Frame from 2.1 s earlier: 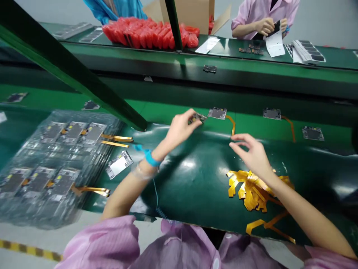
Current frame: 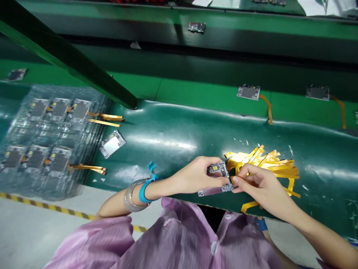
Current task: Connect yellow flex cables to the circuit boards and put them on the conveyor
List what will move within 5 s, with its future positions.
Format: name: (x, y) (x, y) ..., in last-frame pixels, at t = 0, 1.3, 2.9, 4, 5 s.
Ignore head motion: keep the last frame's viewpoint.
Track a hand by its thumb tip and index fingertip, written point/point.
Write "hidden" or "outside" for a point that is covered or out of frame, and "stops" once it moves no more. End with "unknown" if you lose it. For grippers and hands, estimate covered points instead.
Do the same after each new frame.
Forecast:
grey circuit board: (217, 179) (214, 179) (244, 75) stops
grey circuit board: (112, 143) (112, 143) (123, 148) (221, 178) (208, 171)
yellow flex cable: (238, 172) (238, 178) (274, 99) stops
left hand: (229, 182)/(221, 179) (229, 183)/(220, 181) (130, 143)/(123, 141) (225, 170)/(215, 170) (220, 168)/(214, 163)
right hand: (232, 179)/(241, 185) (229, 185)/(236, 190) (242, 105)/(242, 106) (238, 175)/(233, 174) (251, 141)/(258, 133)

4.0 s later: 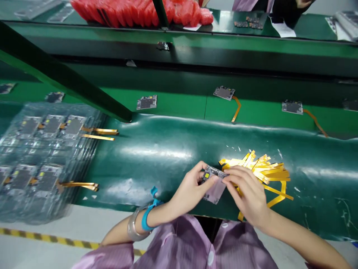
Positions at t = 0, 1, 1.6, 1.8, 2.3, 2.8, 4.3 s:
grey circuit board: (214, 185) (195, 179) (199, 187) (200, 188) (199, 188) (196, 187) (239, 98)
grey circuit board: (147, 102) (147, 102) (147, 102) (147, 102) (147, 102) (147, 102) (185, 111)
yellow flex cable: hidden (228, 146) (219, 178) (220, 181) (221, 181) (223, 182) (259, 110)
left hand: (218, 177)/(209, 178) (213, 176)/(208, 171) (218, 190)/(214, 185) (219, 192)/(217, 187) (217, 192)/(216, 186) (222, 187)/(207, 185) (192, 113)/(188, 111)
right hand: (231, 181)/(226, 181) (239, 147)/(244, 140) (221, 184)/(228, 188) (221, 189)/(229, 192) (220, 190)/(223, 192) (219, 186)/(221, 192) (235, 138)/(235, 136)

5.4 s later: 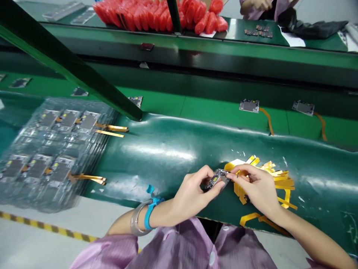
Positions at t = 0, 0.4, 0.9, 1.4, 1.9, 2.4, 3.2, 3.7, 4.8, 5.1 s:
grey circuit board: (216, 181) (219, 181) (214, 191) (212, 191) (213, 193) (208, 184) (237, 102) stops
grey circuit board: (136, 102) (136, 102) (136, 102) (136, 102) (136, 102) (136, 102) (172, 107) (205, 137) (209, 179) (210, 179)
yellow flex cable: hidden (240, 174) (233, 181) (232, 183) (233, 188) (239, 192) (297, 120) stops
left hand: (221, 182)/(209, 187) (225, 178)/(212, 175) (228, 189)/(224, 185) (226, 190)/(223, 186) (226, 194)/(221, 190) (224, 175)/(214, 180) (176, 114)/(174, 103) (210, 142)/(202, 142) (218, 183)/(214, 184) (220, 183)/(217, 184)
right hand: (230, 174)/(232, 177) (231, 186)/(232, 176) (230, 190)/(235, 201) (231, 193)/(235, 204) (227, 194)/(232, 207) (229, 181)/(226, 194) (234, 96)/(237, 96) (225, 178)/(224, 179) (225, 174)/(226, 178) (226, 176)/(228, 180)

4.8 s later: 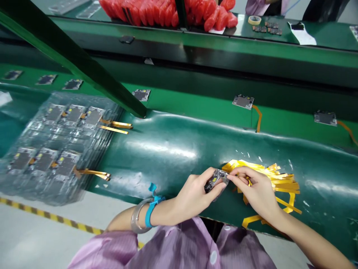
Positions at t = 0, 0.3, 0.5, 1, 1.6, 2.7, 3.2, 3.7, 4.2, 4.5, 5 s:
grey circuit board: (216, 182) (218, 182) (222, 184) (223, 192) (220, 196) (207, 160) (290, 103) stops
grey circuit board: (141, 95) (141, 95) (141, 95) (141, 95) (141, 95) (141, 95) (178, 101) (202, 147) (211, 185) (214, 187) (211, 186)
yellow flex cable: hidden hidden hidden (251, 193) (246, 195) (239, 167) (317, 121) stops
left hand: (222, 184)/(218, 184) (224, 185)/(220, 185) (225, 182)/(219, 184) (234, 192)/(224, 189) (232, 200)/(222, 198) (206, 138)/(207, 143) (181, 109)/(181, 94) (209, 148)/(204, 146) (220, 184)/(208, 189) (223, 188)/(209, 194) (233, 185)/(218, 184)
right hand: (229, 175)/(230, 179) (230, 177)/(232, 181) (235, 181)/(232, 184) (240, 189)/(242, 199) (233, 198)/(236, 205) (220, 160)/(223, 161) (247, 109)/(247, 110) (225, 181)/(227, 185) (226, 178)/(229, 182) (228, 179)/(231, 182) (242, 185)/(244, 197)

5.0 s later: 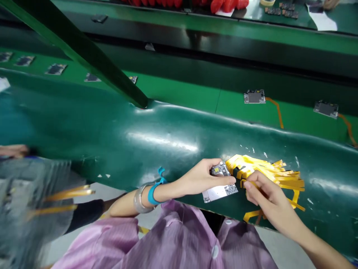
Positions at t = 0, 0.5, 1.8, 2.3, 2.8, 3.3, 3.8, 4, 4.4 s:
grey circuit board: (219, 183) (223, 189) (212, 97) (236, 87) stops
grey circuit board: (133, 79) (133, 79) (133, 79) (152, 86) (207, 127) (219, 185) (223, 179) (219, 184) (217, 187)
yellow flex cable: (246, 182) (246, 187) (237, 123) (261, 101) stops
yellow flex cable: hidden hidden hidden hidden hidden hidden (245, 176) (243, 180) (240, 184)
left hand: (238, 181)/(222, 179) (238, 193)/(224, 190) (164, 98)/(168, 83) (162, 89)/(160, 83) (207, 134)/(201, 130) (225, 185)/(216, 185) (231, 179)/(226, 176) (232, 177)/(220, 180) (228, 187)/(217, 188)
right hand: (248, 181)/(249, 193) (238, 192)/(240, 201) (225, 104)/(225, 108) (251, 131)/(247, 130) (233, 168)/(235, 172) (233, 178)/(235, 180) (237, 185)/(239, 175) (241, 180)/(241, 186) (236, 183)/(240, 190)

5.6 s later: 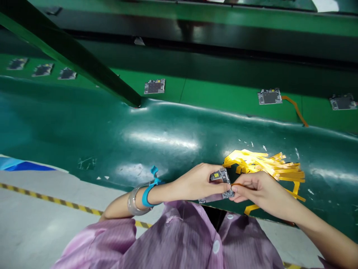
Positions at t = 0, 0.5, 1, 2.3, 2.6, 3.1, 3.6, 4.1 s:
grey circuit board: (218, 186) (216, 184) (211, 185) (238, 79) stops
grey circuit board: (154, 87) (154, 87) (154, 87) (226, 164) (225, 184) (210, 182) (204, 174) (214, 186)
yellow flex cable: (241, 186) (241, 185) (246, 194) (263, 94) stops
yellow flex cable: hidden hidden hidden hidden hidden hidden (234, 160) (235, 182)
left hand: (231, 187)/(220, 187) (230, 186)/(217, 184) (228, 172)/(212, 181) (226, 160)/(218, 164) (224, 181)/(214, 186) (210, 178)/(199, 184) (213, 172)/(206, 171) (225, 186)/(213, 184)
right hand: (230, 187)/(231, 196) (230, 187)/(230, 196) (230, 178)/(228, 192) (235, 155)/(237, 159) (234, 173)/(234, 177) (229, 172)/(226, 171) (231, 162)/(234, 161) (233, 185)/(240, 190)

